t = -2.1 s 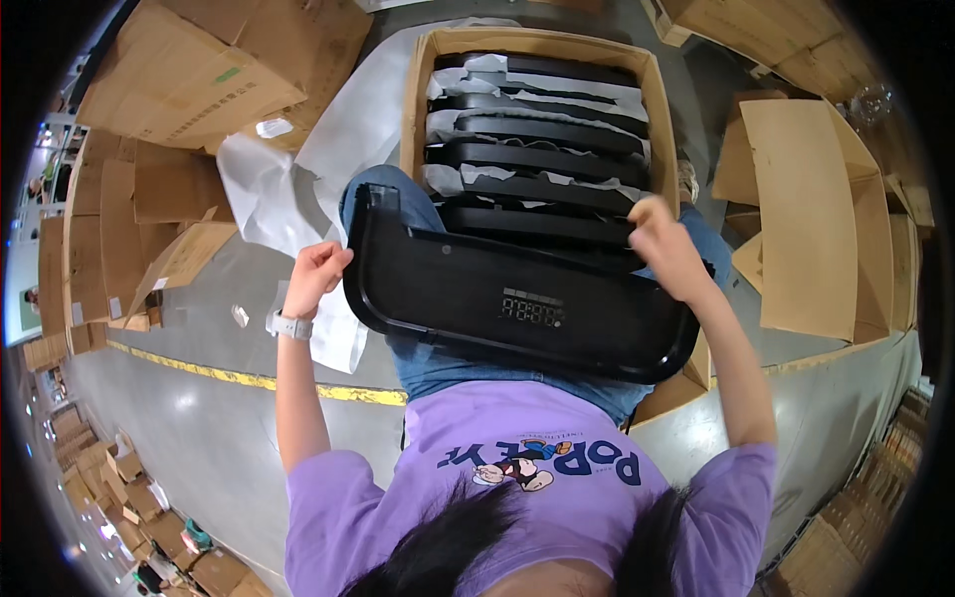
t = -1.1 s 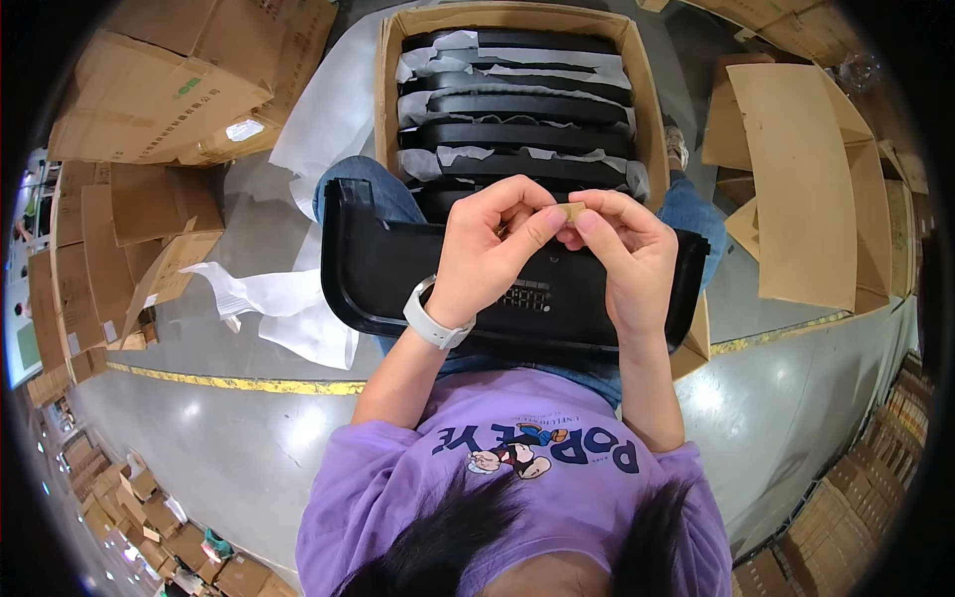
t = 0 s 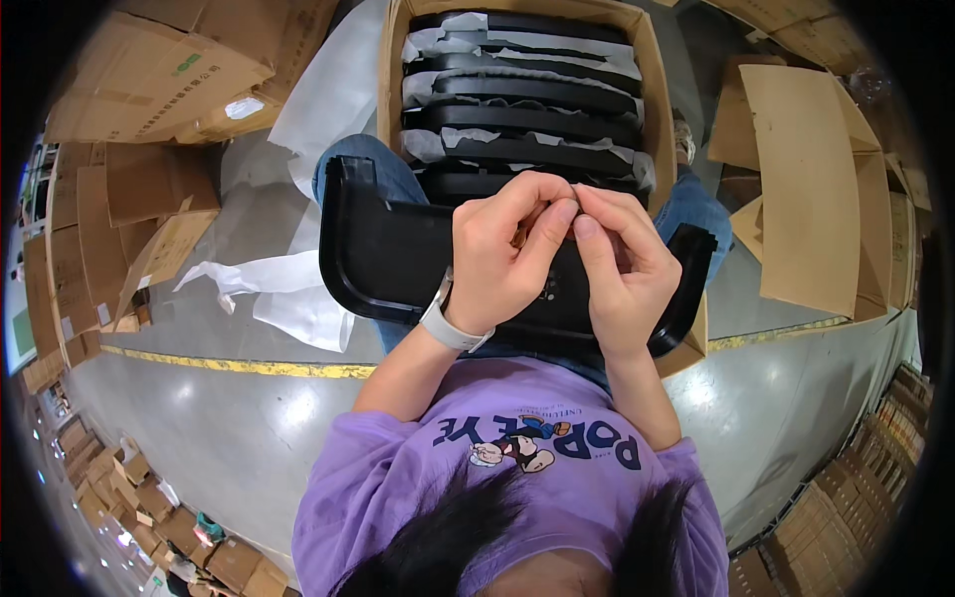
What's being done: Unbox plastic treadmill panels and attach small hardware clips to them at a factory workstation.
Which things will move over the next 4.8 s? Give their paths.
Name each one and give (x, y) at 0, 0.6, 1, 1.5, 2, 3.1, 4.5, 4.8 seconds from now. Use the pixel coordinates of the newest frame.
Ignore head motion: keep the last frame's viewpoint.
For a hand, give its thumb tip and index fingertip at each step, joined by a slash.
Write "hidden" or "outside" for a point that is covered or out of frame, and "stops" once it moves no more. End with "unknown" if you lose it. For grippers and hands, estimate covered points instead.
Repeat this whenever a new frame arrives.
small black adhesive pad: (575, 199) (581, 202) (574, 199) (608, 204) (600, 233) (567, 284) (553, 291) (560, 278)
left hand: (569, 206)/(565, 201) (575, 213)/(570, 209) (570, 210)/(564, 208) (550, 220)/(546, 223) (594, 234)/(589, 245) (513, 236)/(493, 246) (507, 244)/(492, 250) (504, 232)/(486, 243)
right hand: (583, 221)/(579, 194) (586, 223)/(587, 199) (581, 219)/(586, 198) (628, 209)/(614, 206) (605, 247)/(616, 242) (582, 273)/(580, 276) (553, 282)/(578, 283) (567, 309)/(589, 284)

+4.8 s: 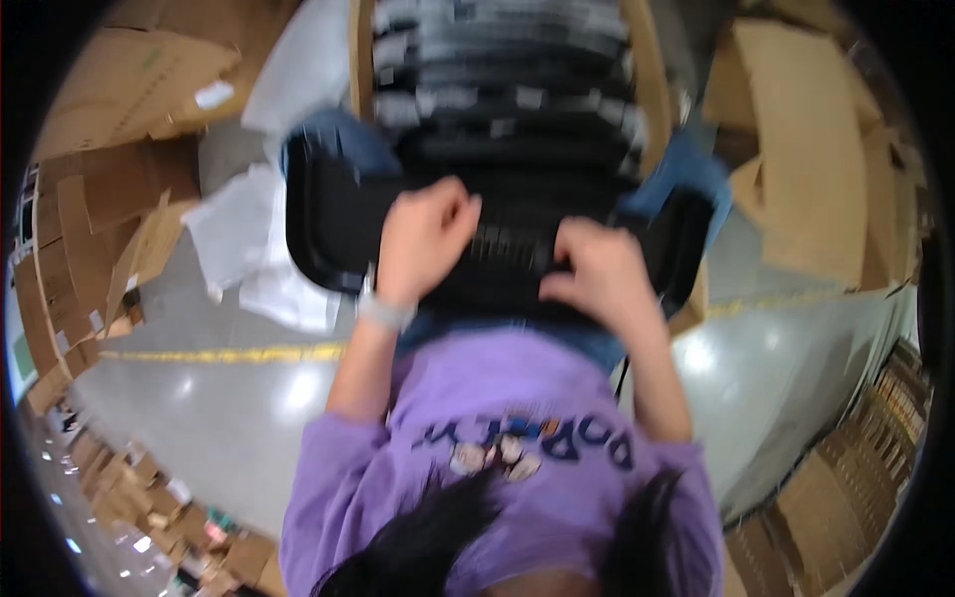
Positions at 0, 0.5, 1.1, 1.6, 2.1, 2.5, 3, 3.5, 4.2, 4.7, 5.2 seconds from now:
black plastic treadmill panel: hidden hidden hidden hidden (516, 49) (516, 49) (517, 54) (522, 39) (420, 246) (433, 241) (480, 231)
small black adhesive pad: hidden hidden hidden hidden hidden hidden hidden hidden hidden (643, 263) (682, 293)
left hand: (480, 207)/(462, 220) (495, 317)/(488, 302) (119, 46)/(107, 51) unknown
right hand: (552, 286)/(575, 259) (650, 340)/(643, 324) (649, 197)/(653, 176) (607, 216)/(607, 212) (602, 197)/(605, 197) (597, 207)/(599, 208) (601, 209)/(604, 209) (659, 208)/(666, 206) (625, 237)/(642, 236) (641, 262)/(643, 258) (688, 292)/(690, 284)

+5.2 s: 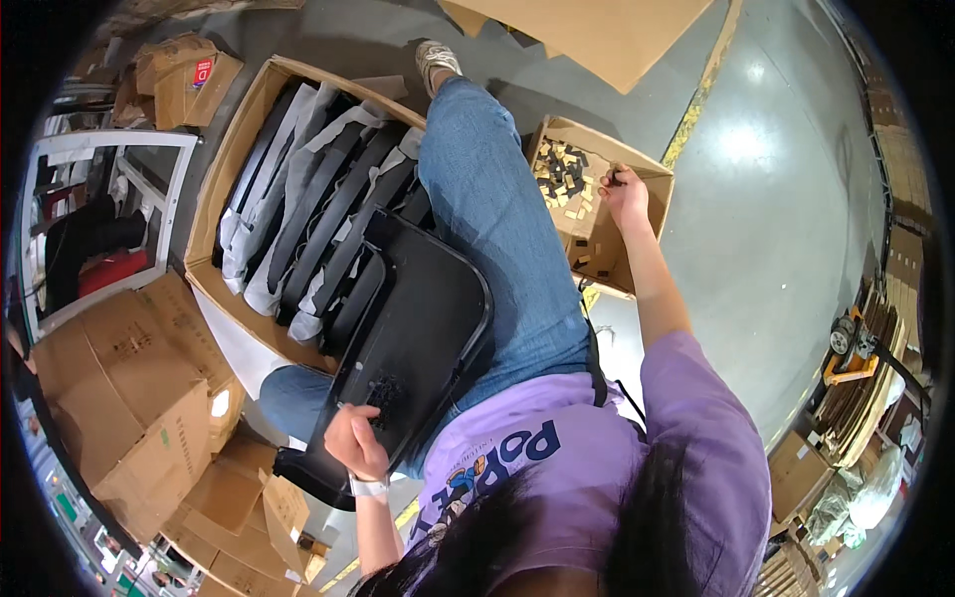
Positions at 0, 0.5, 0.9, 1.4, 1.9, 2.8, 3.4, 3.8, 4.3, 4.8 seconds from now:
black plastic treadmill panel: (395, 358) (387, 399) stops
small black adhesive pad: (613, 179) (573, 186) (333, 336) (321, 383) (299, 389) (305, 394) (312, 395) (307, 386) (318, 365) (319, 367)
left hand: (358, 413)/(373, 415) (422, 357)/(425, 356) (336, 351)/(329, 347) (327, 388)/(321, 387) (306, 403)/(309, 395) (297, 406)/(302, 396) (298, 411)/(310, 402) (303, 392)/(309, 388) (314, 373)/(321, 374) (320, 375)/(322, 371)
right hand: (615, 172)/(610, 163) (579, 159)/(563, 172) (338, 331)/(323, 324) (340, 390)/(327, 385) (319, 400)/(304, 394) (320, 400)/(310, 387) (326, 396)/(315, 383) (320, 390)/(308, 386) (326, 358)/(317, 355) (327, 369)/(324, 363)

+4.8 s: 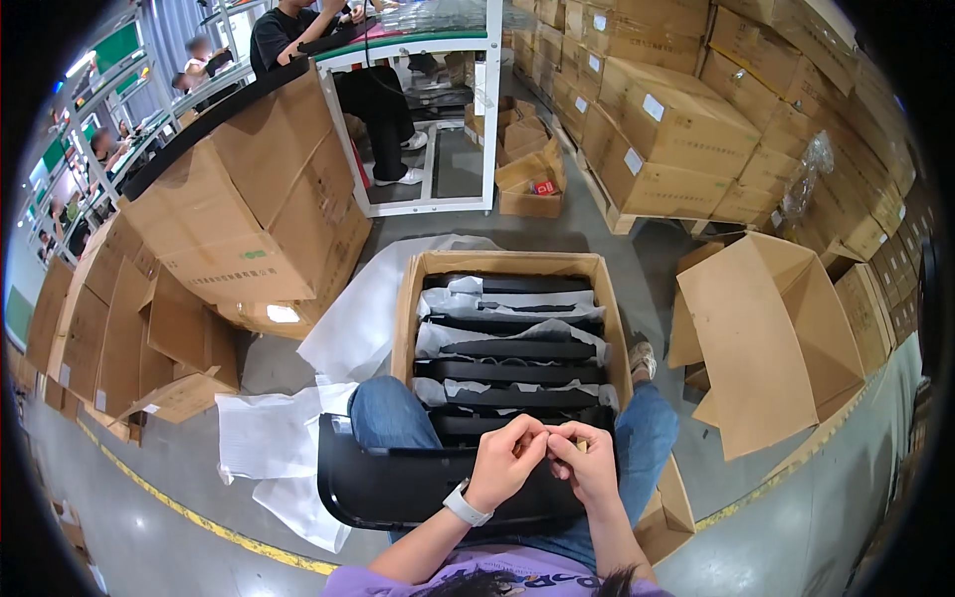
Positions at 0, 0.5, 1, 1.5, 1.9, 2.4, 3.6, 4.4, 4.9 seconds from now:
black plastic treadmill panel: (463, 485) (463, 485) (463, 485) (463, 485) (463, 485) (461, 492) (453, 486) (420, 481) (186, 93)
small black adhesive pad: (546, 433) (557, 442) (575, 427) (545, 451) (524, 474) (503, 495) hidden hidden hidden
left hand: (547, 437)/(543, 436) (556, 445)/(551, 444) (523, 429)/(518, 436) (535, 450)/(538, 461) (517, 474)/(513, 474) (426, 450)/(422, 456) (457, 517)/(442, 519) (398, 511)/(370, 502) (180, 123)/(168, 125)
right hand: (552, 439)/(545, 434) (562, 441)/(555, 443) (586, 427)/(582, 432) (554, 456)/(555, 455) (536, 468)/(540, 462) (513, 490)/(516, 490) (496, 483)/(520, 489) (676, 408)/(668, 425) (570, 424)/(578, 434)

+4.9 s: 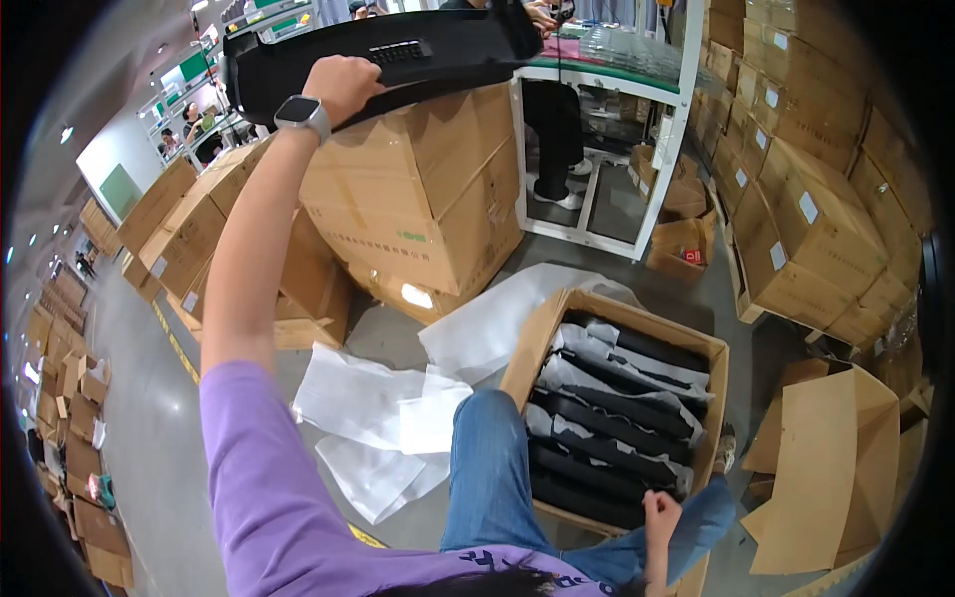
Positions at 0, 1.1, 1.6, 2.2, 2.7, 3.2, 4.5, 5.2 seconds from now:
black plastic treadmill panel: (388, 63) (422, 75) (422, 75) (422, 75) (422, 75) hidden hidden hidden
black plastic treadmill panel: (624, 403) (624, 403) (624, 403) (649, 448) (598, 538) (595, 551) stops
small black adhesive pad: hidden hidden (657, 504) (679, 502) (699, 596) (661, 536) (641, 515) (654, 525)
left hand: (376, 91)/(361, 87) (444, 106)/(431, 113) (592, 414)/(588, 410) (618, 453)/(615, 428) (529, 550)/(531, 540) (630, 544)/(631, 537) (638, 521)/(640, 516) (612, 522)/(605, 521)
right hand: (650, 493)/(651, 504) (651, 481)/(643, 494) (660, 502)/(659, 495) (685, 498)/(677, 491) (717, 581)/(689, 587) (672, 530)/(666, 520) (650, 519)/(646, 514) (652, 534)/(657, 534)

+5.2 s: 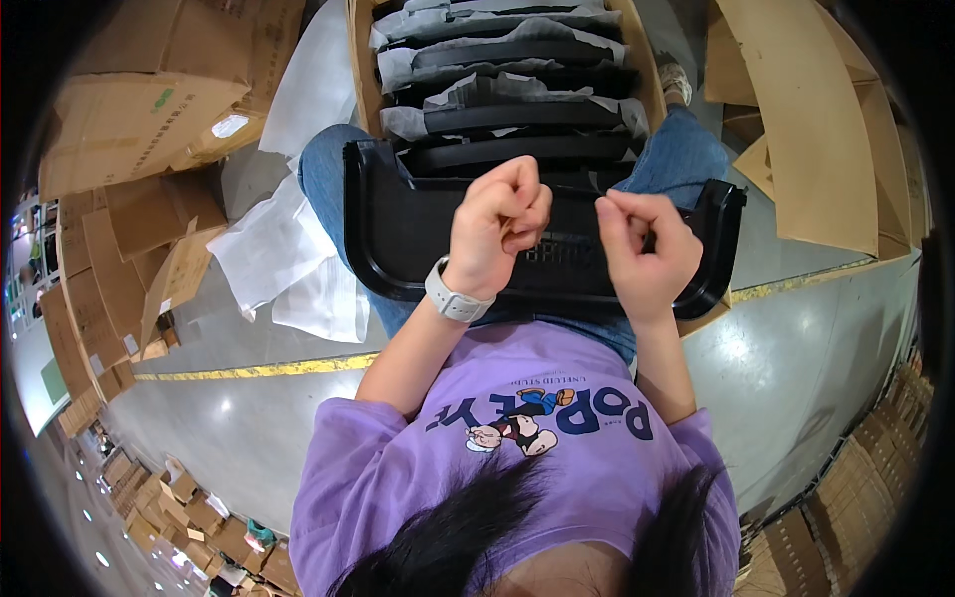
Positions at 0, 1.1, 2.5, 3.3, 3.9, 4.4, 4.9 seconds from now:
black plastic treadmill panel: (545, 251) (545, 251) (542, 252) (544, 246) (523, 255) (89, 111) hidden
small black adhesive pad: (600, 185) (570, 211) (591, 257) (592, 249) hidden hidden hidden
left hand: (521, 204)/(509, 208) (560, 208)/(561, 211) (508, 225)/(492, 233) (510, 232)/(494, 239) (518, 312)/(506, 298) (126, 144)/(110, 174) unknown
right hand: (604, 202)/(612, 198) (574, 223)/(589, 213) (598, 255)/(603, 259) (593, 263)/(628, 264) (571, 490)/(543, 488) (754, 484)/(685, 455) (579, 180)/(578, 176)

